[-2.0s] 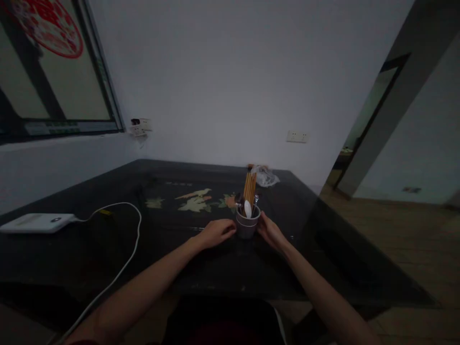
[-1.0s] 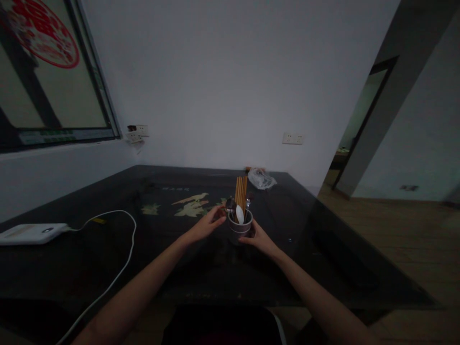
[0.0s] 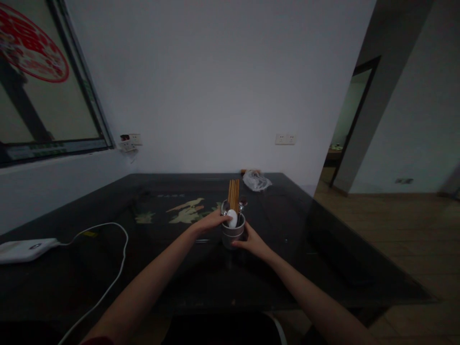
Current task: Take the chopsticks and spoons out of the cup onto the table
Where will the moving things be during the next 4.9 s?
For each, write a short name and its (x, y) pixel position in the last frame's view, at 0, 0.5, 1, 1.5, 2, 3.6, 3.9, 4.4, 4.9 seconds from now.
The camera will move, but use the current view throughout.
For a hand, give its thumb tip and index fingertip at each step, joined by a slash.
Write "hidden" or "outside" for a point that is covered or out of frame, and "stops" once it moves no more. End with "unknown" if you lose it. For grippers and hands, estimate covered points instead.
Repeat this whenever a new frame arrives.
bunch of chopsticks and spoons with white soup spoon: (232, 213) (232, 213) (231, 215) (233, 214) (237, 214) hidden (194, 191) (170, 202) (172, 215)
left hand: (231, 219)/(234, 210) (234, 218)/(232, 214) (233, 219)/(233, 215) (233, 219)/(230, 212) (239, 225)/(238, 215) unknown

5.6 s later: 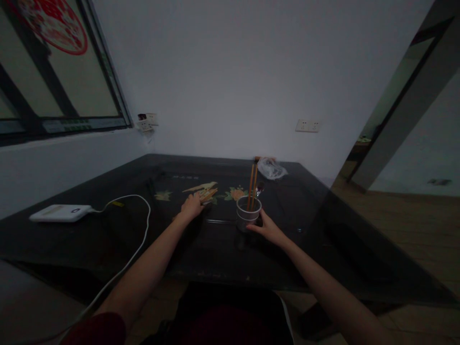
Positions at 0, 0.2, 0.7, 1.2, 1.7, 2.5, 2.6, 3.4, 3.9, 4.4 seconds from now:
small bunch of brown chopsticks and metal spoon: (252, 189) (252, 189) (252, 189) (252, 189) (252, 189) (252, 189) (252, 189) (252, 189) (256, 187) (247, 179)
left hand: (207, 205)/(199, 194) (209, 205)/(199, 193) (210, 205)/(199, 197) (209, 212)/(200, 194) (199, 214)/(198, 198) (202, 210)/(198, 197) (202, 210)/(198, 197) (252, 195)/(250, 194) (261, 198)/(258, 199) (252, 182)/(255, 187)

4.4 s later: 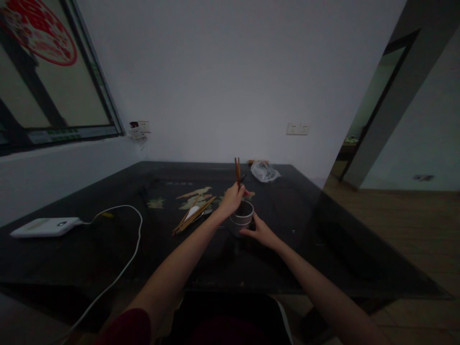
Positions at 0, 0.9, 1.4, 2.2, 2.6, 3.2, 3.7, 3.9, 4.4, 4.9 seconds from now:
small bunch of brown chopsticks and metal spoon: (239, 183) (200, 194) (188, 198) (185, 199) (184, 200) (170, 214) (170, 214) (170, 214) (170, 214) (178, 210)

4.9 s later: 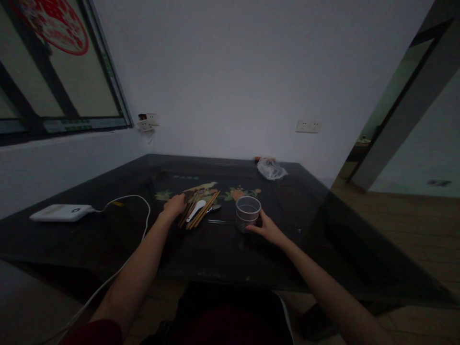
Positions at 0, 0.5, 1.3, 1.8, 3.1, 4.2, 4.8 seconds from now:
gray plastic cup: (248, 216) (248, 215) (247, 216) (244, 216) (172, 191) stops
left hand: (187, 203)/(187, 200) (191, 202)/(188, 200) (242, 223)/(241, 207) (246, 232)/(242, 208) (178, 197)/(166, 189) (179, 197)/(163, 186) (237, 218)/(234, 223)
right hand: (247, 227)/(249, 206) (247, 227)/(249, 206) (246, 233)/(248, 206) (244, 234)/(247, 209) (250, 223)/(248, 221) stops

